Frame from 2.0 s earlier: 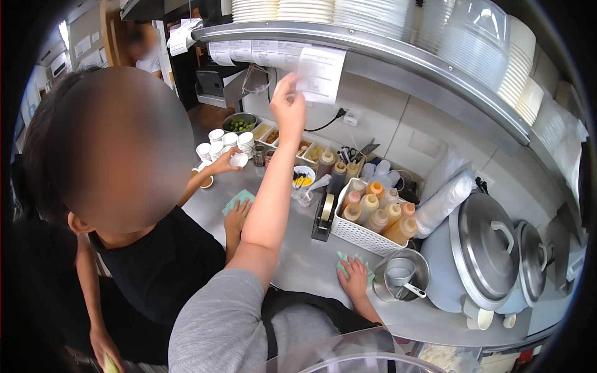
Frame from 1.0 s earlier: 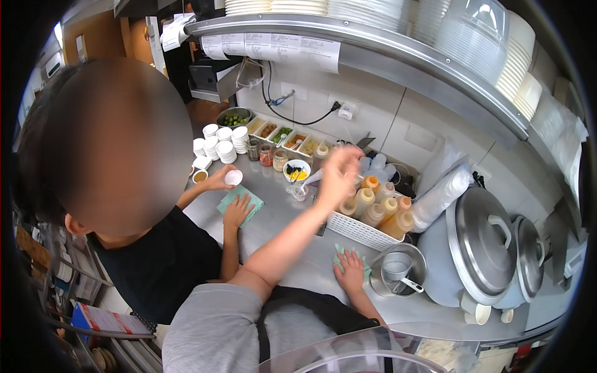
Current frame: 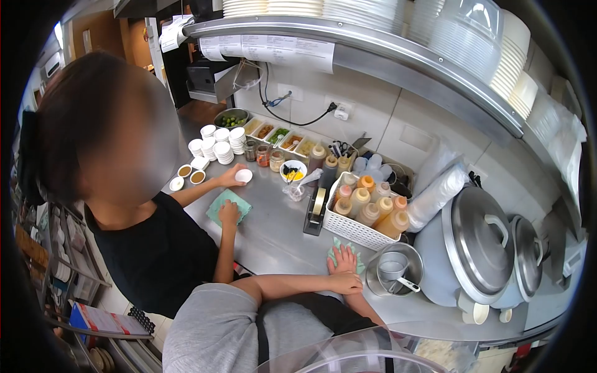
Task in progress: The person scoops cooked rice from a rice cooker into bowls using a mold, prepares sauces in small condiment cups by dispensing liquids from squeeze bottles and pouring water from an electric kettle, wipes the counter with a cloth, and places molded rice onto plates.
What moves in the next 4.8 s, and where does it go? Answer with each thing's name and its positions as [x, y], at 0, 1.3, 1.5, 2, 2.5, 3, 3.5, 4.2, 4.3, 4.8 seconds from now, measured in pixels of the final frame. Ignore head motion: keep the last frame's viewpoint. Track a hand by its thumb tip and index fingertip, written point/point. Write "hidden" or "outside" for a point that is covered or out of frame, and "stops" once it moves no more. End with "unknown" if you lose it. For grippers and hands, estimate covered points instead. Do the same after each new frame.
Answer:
left hand: [359, 293]/[359, 290] [359, 292]/[358, 289] [359, 291]/[357, 288] [359, 294]/[362, 294] [359, 295]/[359, 292] [359, 291]/[358, 287] [309, 108]/[285, 81] [351, 296]/[354, 291] [344, 298]/[344, 294] [325, 275]/[320, 282]

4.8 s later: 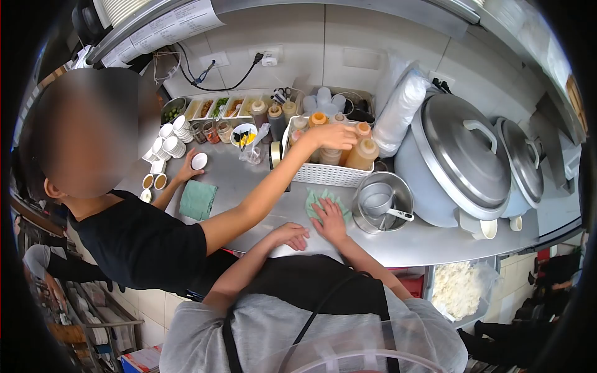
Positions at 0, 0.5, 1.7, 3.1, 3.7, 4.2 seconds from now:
right hand: [314, 220]/[315, 205] [314, 220]/[315, 206] [313, 220]/[313, 206] [359, 170]/[367, 145] [317, 223]/[315, 208] unknown

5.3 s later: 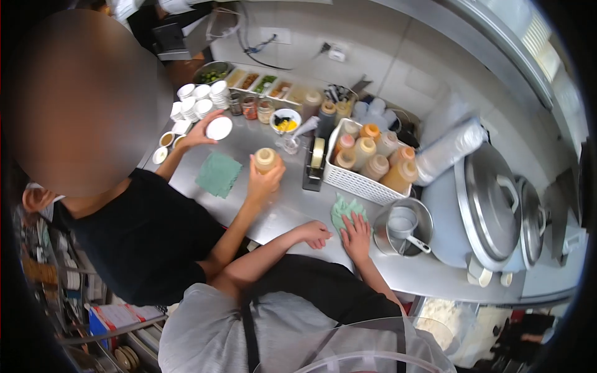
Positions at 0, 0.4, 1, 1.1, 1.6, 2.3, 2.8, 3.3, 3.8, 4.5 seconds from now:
grey-brown sauce squeeze bottle: [375, 168] [375, 168] [384, 166] [386, 158] [307, 101] [210, 121] [205, 173] stops
amber sauce squeeze bottle: [266, 169] [266, 169] [266, 169] [266, 169] [266, 169] [266, 169] [316, 156] [388, 163] [382, 164] [382, 164]
tan sauce squeeze bottle: [398, 176] [398, 176] [398, 176] [398, 176] [398, 176] [398, 176] [398, 176] [398, 176] [404, 170] [309, 143]
left hand: [335, 233]/[330, 239] [369, 176]/[366, 166] [382, 175]/[379, 152] [389, 166]/[382, 139] [319, 93]/[297, 70] [274, 141]/[251, 109] [312, 145]/[307, 119] [394, 155]/[399, 139] [413, 190]/[418, 159] [325, 125]/[292, 75]

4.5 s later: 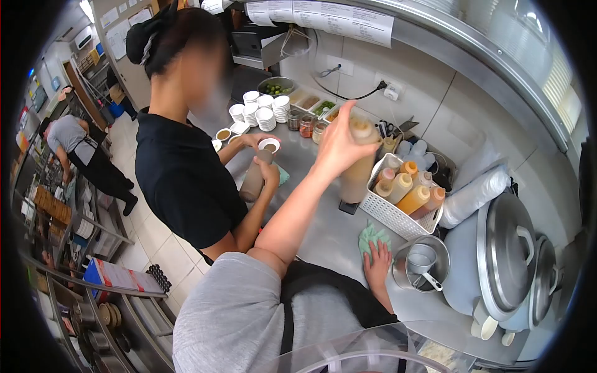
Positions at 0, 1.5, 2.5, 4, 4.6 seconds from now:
crumpled green cloth: hidden [347, 229] [379, 232] [383, 248] [383, 248]
tan sauce squeeze bottle: [357, 160] [316, 171] stops
small white condiment cup: hidden hidden hidden [272, 91] [369, 181]
black soy sauce squeeze bottle: [383, 188] [383, 188] [383, 188] [383, 187] [442, 180]
left hand: [373, 148]/[354, 102] [355, 268]/[358, 251] [384, 138]/[383, 136] [267, 95]/[266, 95] [357, 177]/[361, 172]

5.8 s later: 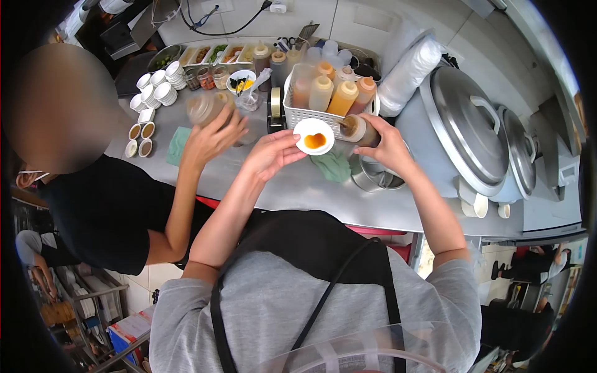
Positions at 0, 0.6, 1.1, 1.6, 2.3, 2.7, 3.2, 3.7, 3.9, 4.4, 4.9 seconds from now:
small white condiment cup: [313, 137] [325, 153] [311, 170] [308, 166] [306, 165] [303, 161] [287, 157] [271, 148] stops
black soy sauce squeeze bottle: [365, 131] [381, 145] [368, 155] [366, 142] [365, 134] [355, 144] [307, 82] [301, 98] stops
dark red sauce squeeze bottle: [261, 62] [261, 62] [261, 62] [261, 62] [261, 62] [261, 62] [261, 62] [261, 62] [260, 55] [258, 50] [329, 22]
left hand: [297, 135]/[302, 133] [308, 151]/[312, 148] [296, 169]/[300, 166] [293, 164]/[297, 161] [290, 163]/[295, 160] [284, 160]/[290, 156] [269, 159]/[274, 154] [256, 151]/[262, 148] stops
right hand: [360, 151]/[361, 118] [367, 156]/[376, 123] [357, 164]/[365, 136] [355, 154]/[342, 139] [353, 146]/[340, 135] [352, 156]/[337, 136] [298, 94]/[308, 67] [283, 75]/[291, 64] [259, 63]/[257, 45] [256, 52]/[245, 27] [315, 23]/outside

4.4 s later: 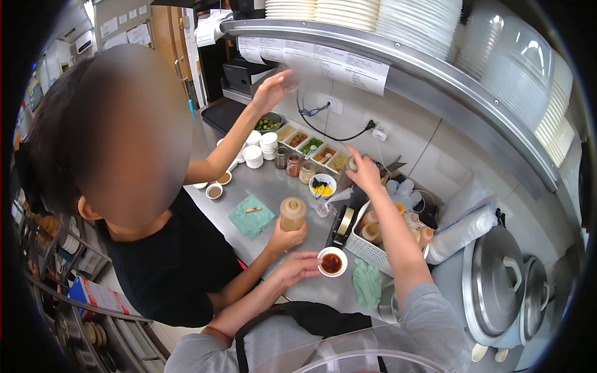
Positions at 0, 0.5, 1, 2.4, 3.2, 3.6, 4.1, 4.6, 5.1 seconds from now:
small white condiment cup: [332, 262] [331, 265] [343, 269] [353, 267] [325, 267] [332, 257] [358, 249] [376, 230] [373, 216]
dark red sauce squeeze bottle: [351, 171] [424, 202] [390, 263] [398, 269] [346, 172] [349, 176] stops
left hand: [320, 260]/[325, 257] [318, 262]/[322, 259] [329, 265]/[334, 263] [340, 263]/[343, 259] [312, 267]/[315, 264] [318, 255]/[322, 251] [348, 244]/[351, 243] [359, 180]/[354, 177] [288, 127]/[285, 122]
right hand: [350, 175]/[350, 148] [416, 214]/[456, 173] [384, 277]/[389, 243] [392, 282]/[387, 253] [340, 173]/[354, 158] [348, 176]/[358, 166] [375, 249]/[367, 244] [392, 233]/[386, 227] [389, 218]/[383, 214]

